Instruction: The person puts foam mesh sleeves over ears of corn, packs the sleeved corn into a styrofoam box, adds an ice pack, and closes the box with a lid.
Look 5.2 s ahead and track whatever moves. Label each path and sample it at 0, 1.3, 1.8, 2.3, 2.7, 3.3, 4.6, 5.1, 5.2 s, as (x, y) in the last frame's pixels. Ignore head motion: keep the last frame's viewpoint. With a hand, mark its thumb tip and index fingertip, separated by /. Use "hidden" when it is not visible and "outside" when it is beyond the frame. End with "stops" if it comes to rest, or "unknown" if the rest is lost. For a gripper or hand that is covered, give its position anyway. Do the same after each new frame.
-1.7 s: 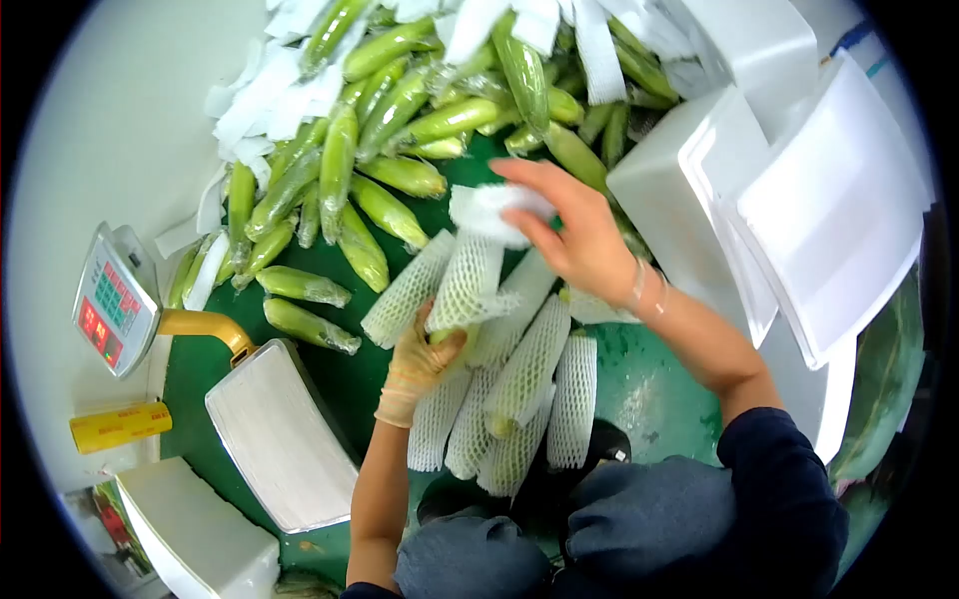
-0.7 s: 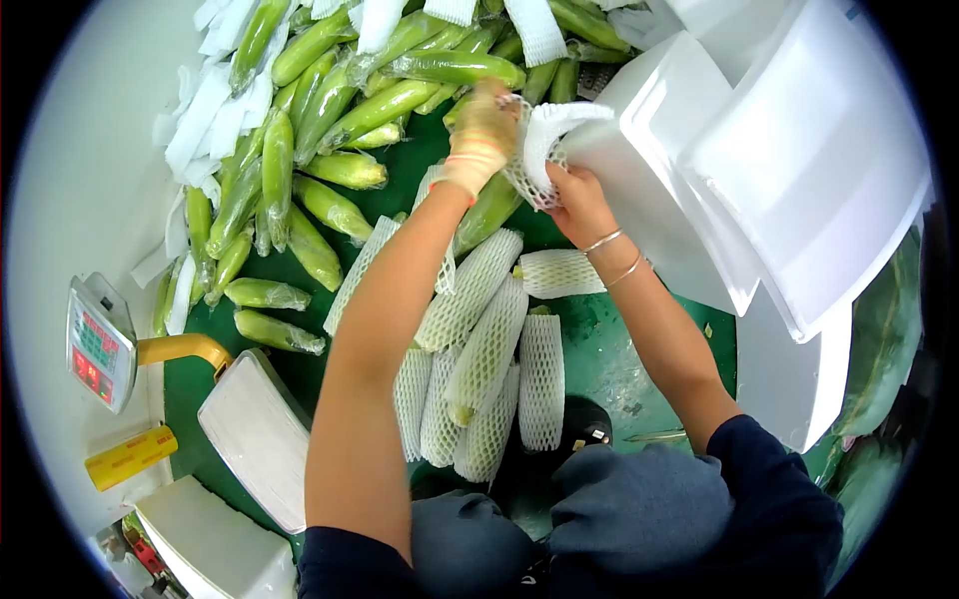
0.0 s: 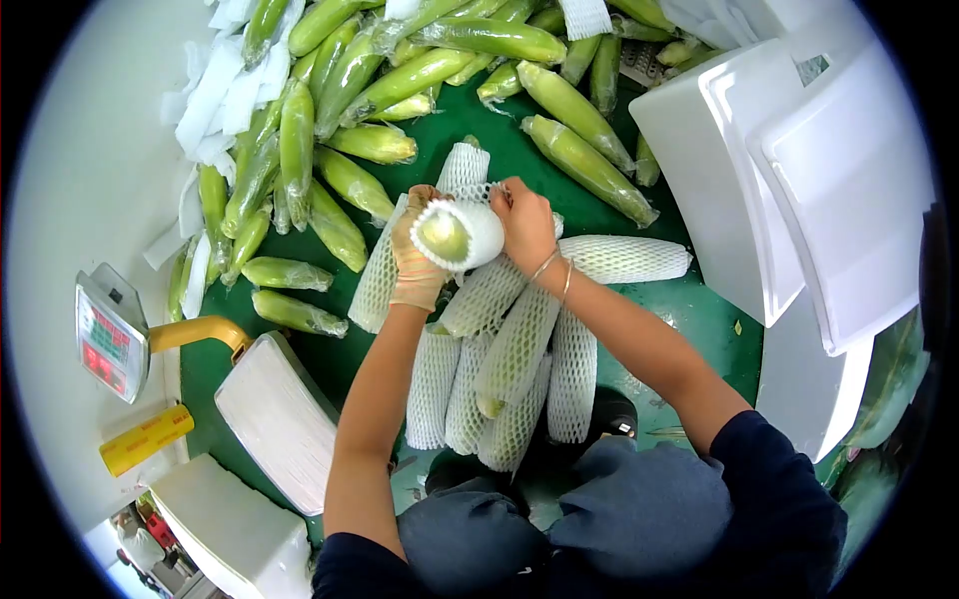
white styrofoam box: (847, 202) (242, 457) (257, 451) stops
white foam mesh sleeve: (468, 232) (444, 297) (444, 297) (506, 215) (504, 326) (196, 505) (238, 449) (238, 449) hidden
corn in mesh sleeve: (622, 259) (622, 259) (629, 283) (635, 308) (558, 341) (198, 497) hidden (217, 488) hidden
corn in mesh sleeve: (430, 386) (430, 386) (430, 386) (430, 386) (430, 386) (430, 386) (428, 397) (339, 478) (243, 516)
corn in mesh sleeve: (468, 397) (468, 397) (468, 397) (468, 397) (468, 397) (468, 397) (468, 397) (288, 482) (238, 499)
corn in mesh sleeve: (512, 427) (512, 427) (512, 427) (512, 427) (512, 427) (512, 427) (506, 414) (459, 423) (270, 487)
left hand: (433, 199)/(437, 197) (374, 543)/(376, 535) (407, 506)/(406, 500) (507, 244)/(482, 214) (521, 334)/(508, 303) (175, 519)/(185, 502) (435, 409)/(416, 384) (359, 562)/(327, 484) (291, 579)/(270, 553)
right hand: (497, 198)/(506, 201) (328, 576)/(314, 565) (477, 334)/(445, 306) (636, 332)/(639, 303) (552, 355)/(538, 336) (190, 510)/(203, 497) (511, 463)/(513, 429) (446, 490)/(435, 430) (288, 554)/(262, 500)

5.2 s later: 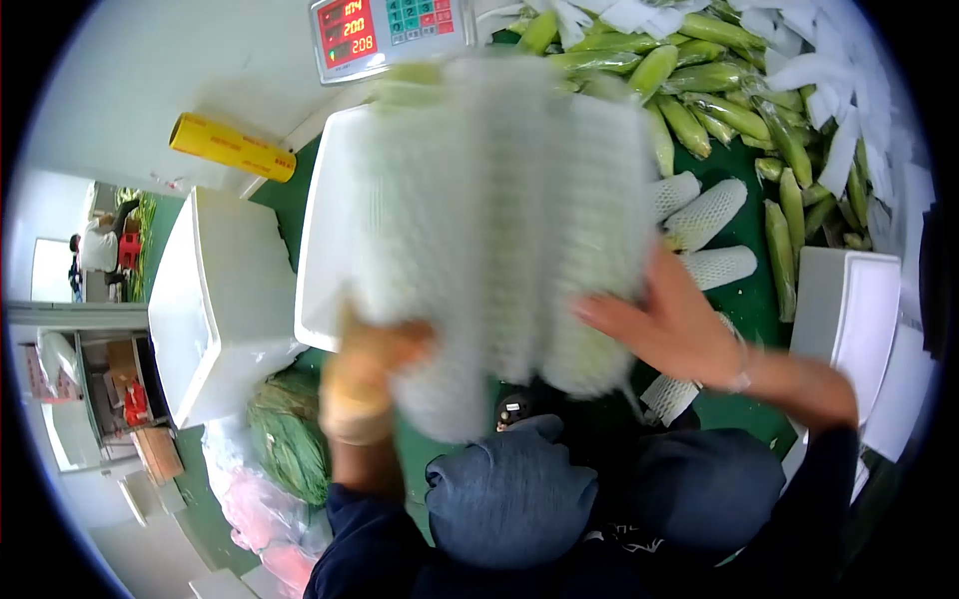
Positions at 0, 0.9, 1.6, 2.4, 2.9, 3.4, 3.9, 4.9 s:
corn in mesh sleeve: (420, 255) (418, 222) (394, 285) (355, 222) (344, 74) (427, 126) (439, 206) (439, 164)
corn in mesh sleeve: (506, 225) hidden (360, 215) stops
corn in mesh sleeve: (595, 240) hidden (395, 197) stops
corn in mesh sleeve: (716, 267) (716, 267) (699, 265) (670, 299) (534, 203) (464, 63) (416, 116) (568, 87)
left hand: (409, 364)/(415, 316) (446, 156)/(436, 110) (419, 338)/(415, 299) (373, 291)/(383, 243) (386, 209)/(403, 112) (452, 189)/(454, 181) (439, 266)/(409, 244) (451, 253)/(453, 185)
right hand: (586, 307)/(588, 240) (746, 260)/(747, 254) (716, 273)/(708, 246) (680, 331)/(667, 288) (532, 233)/(471, 216) (451, 115)/(447, 97) (414, 140)/(441, 109) (575, 81)/(572, 74)

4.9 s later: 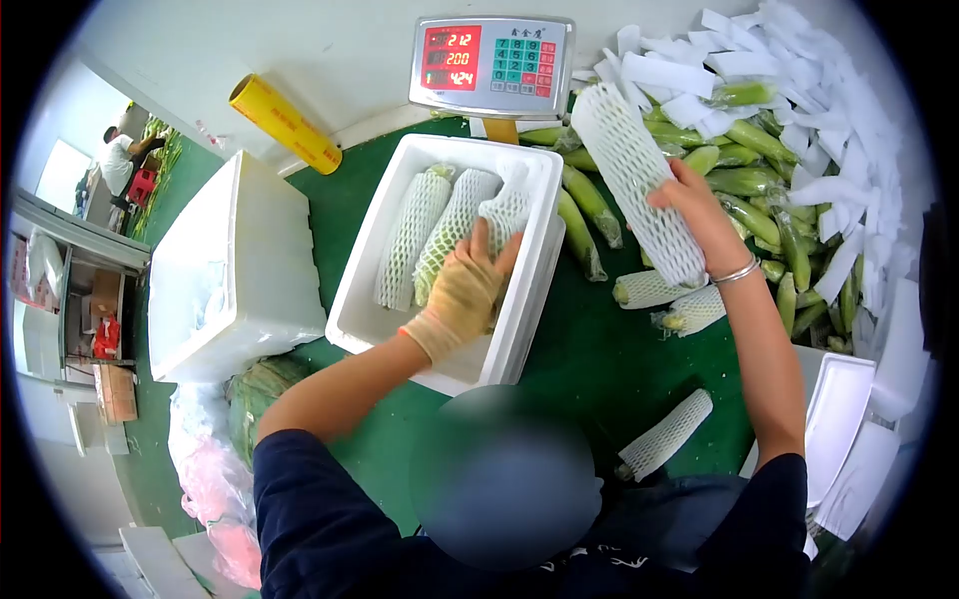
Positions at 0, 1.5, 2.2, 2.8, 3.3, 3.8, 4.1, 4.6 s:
corn in mesh sleeve: (506, 213) (495, 233) stops
corn in mesh sleeve: (638, 183) (494, 186) (507, 190) (516, 316) (602, 321) (400, 320) (405, 328) (451, 339)
left hand: (495, 293)/(517, 235) (472, 328)/(443, 268) (426, 321)/(412, 258) (481, 278)/(501, 248) (345, 293)/(334, 273) (343, 306)/(334, 292) (347, 301)/(330, 282) (423, 312)/(421, 291)
right hand: (652, 186)/(644, 173) (486, 186)/(494, 189) (507, 196)/(516, 178) (541, 407)/(556, 308) (641, 401)/(635, 291) (439, 344)/(440, 323) (452, 340)/(430, 314) (630, 435)/(617, 406)

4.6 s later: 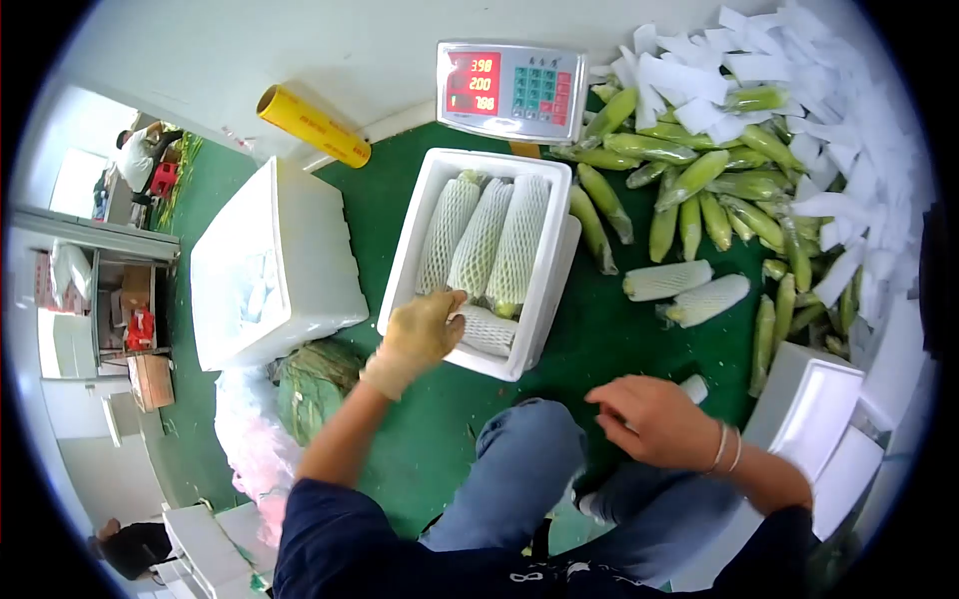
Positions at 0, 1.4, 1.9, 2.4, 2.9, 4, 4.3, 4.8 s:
white styrofoam box: (475, 262) (475, 262) (475, 262) (475, 262) (490, 274) (646, 590) (674, 567) (674, 567)
ice pack: hidden (262, 302) (249, 275) (462, 315) (442, 294) hidden hidden hidden
corn in mesh sleeve: (668, 280) (668, 280) (668, 280) (668, 280) (668, 280) (668, 280) (668, 280) (703, 282)
left hand: (461, 320)/(459, 302) (273, 296)/(273, 290) (236, 281)/(245, 269) (436, 300)/(466, 284) (411, 260)/(422, 264) (598, 499)/(598, 495) (599, 334)/(593, 336) (681, 313)/(678, 289)
right hand: (605, 423)/(597, 402) (420, 350)/(424, 349) (345, 414)/(354, 410) (471, 399)/(522, 398) (516, 353)/(542, 334) (624, 566)/(637, 562) (741, 388)/(749, 376) (787, 222)/(778, 191)

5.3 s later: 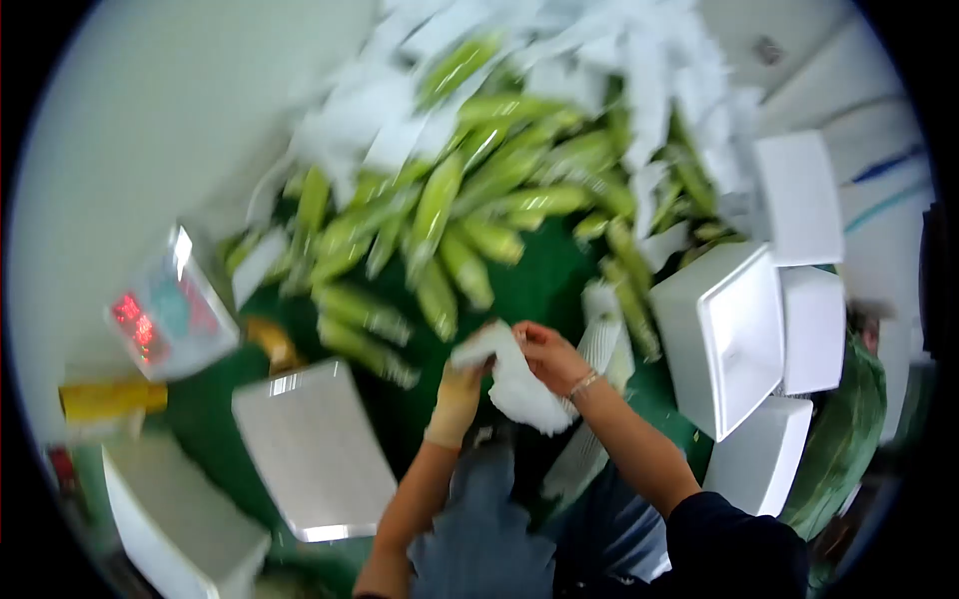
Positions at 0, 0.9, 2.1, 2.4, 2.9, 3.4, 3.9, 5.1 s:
corn in mesh sleeve: (516, 322) (526, 304) stops
white foam mesh sleeve: (512, 377) (364, 386) (471, 424) (558, 399) (578, 358) stops
ear of corn: (364, 352) (351, 342) (483, 432) (560, 399) hidden hidden hidden hidden
white foam mesh sleeve: hidden (462, 230) (462, 230) (462, 230) (446, 363) (435, 306) (436, 347) (495, 341)
ear of corn: hidden (425, 289) (425, 289) (425, 289) (425, 289) (425, 289) (435, 289) (480, 323)
left hand: (486, 359)/(493, 341) (389, 375)/(378, 370) (423, 380)/(424, 380) (559, 417)/(545, 391) (440, 313)/(445, 303) (420, 300)/(428, 291) (454, 328)/(446, 312) (505, 373)/(506, 366)
right hand: (513, 335)/(511, 334) (383, 354)/(393, 345) (473, 389)/(477, 390) (515, 265)/(513, 241) (465, 300)/(460, 295) (469, 273)/(464, 271) (463, 324)/(465, 311) (416, 267)/(387, 228)

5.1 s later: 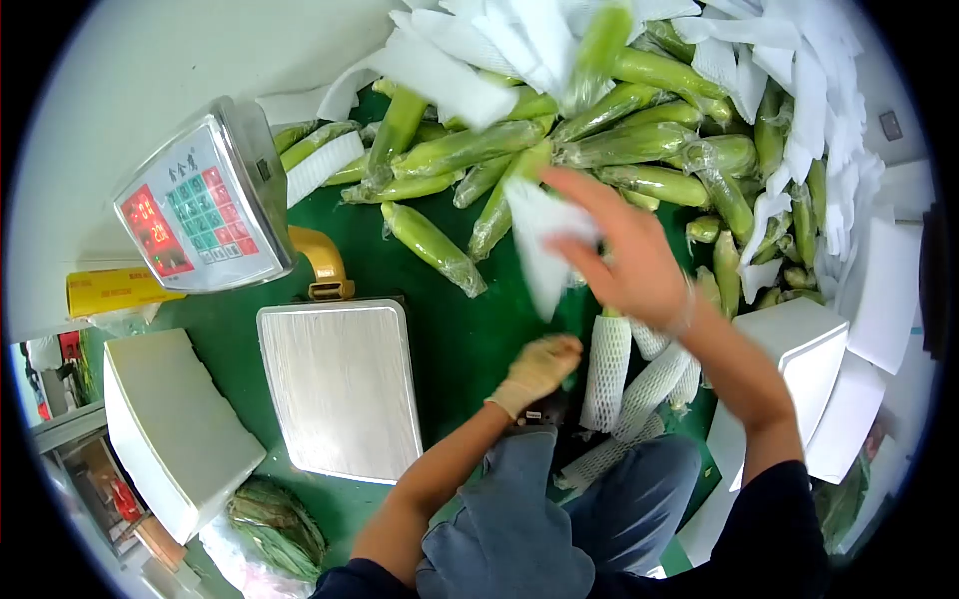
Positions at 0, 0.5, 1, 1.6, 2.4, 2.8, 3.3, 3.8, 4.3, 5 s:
white foam mesh sleeve: (544, 240) (555, 211) (479, 233) (551, 274) (578, 319) (593, 352) (610, 394) stops
ear of corn: (502, 202) (502, 202) (539, 181) (554, 301) (577, 322) hidden hidden hidden hidden hidden
white foam mesh sleeve: (445, 79) (445, 79) (445, 79) (445, 79) (445, 79) (395, 105) (594, 310) (651, 282) (657, 287) (536, 304)
ear of corn: (578, 235) (578, 235) (578, 235) (578, 235) (578, 235) (578, 235) (578, 235) (578, 235) (578, 235) (550, 292)
left hand: (577, 358)/(578, 348) (505, 197)/(512, 187) (490, 207)/(462, 197) (528, 301)/(528, 295) (570, 328)/(553, 299) (609, 382)/(612, 350) (552, 275)/(557, 261) (582, 247)/(580, 239) (566, 233)/(576, 231) (509, 285)/(528, 275)
right hand: (562, 237)/(546, 176) (553, 205)/(545, 193) (513, 219)/(518, 228) (567, 272)/(560, 287) (550, 359)/(556, 364) (396, 90)/(404, 56) (574, 265)/(567, 250) (591, 250)/(592, 235) (628, 229)/(621, 230) (574, 259)/(578, 270)

